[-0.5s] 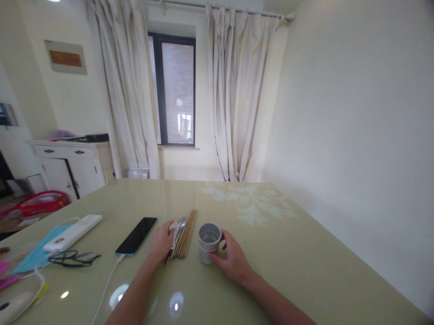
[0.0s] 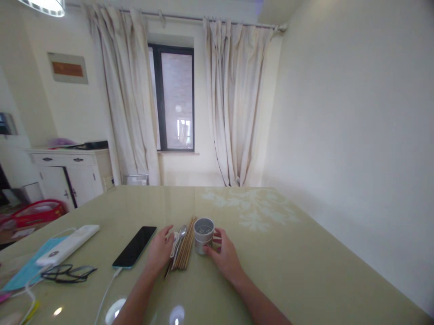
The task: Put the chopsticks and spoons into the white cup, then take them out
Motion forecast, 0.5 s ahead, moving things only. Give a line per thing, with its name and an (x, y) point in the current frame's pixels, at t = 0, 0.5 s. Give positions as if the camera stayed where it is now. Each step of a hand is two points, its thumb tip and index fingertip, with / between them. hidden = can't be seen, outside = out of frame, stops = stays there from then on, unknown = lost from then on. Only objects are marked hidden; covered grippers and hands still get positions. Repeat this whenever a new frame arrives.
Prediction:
left hand: (172, 232)/(174, 227) (226, 282)/(234, 257)
right hand: (205, 248)/(212, 231) (197, 280)/(195, 270)

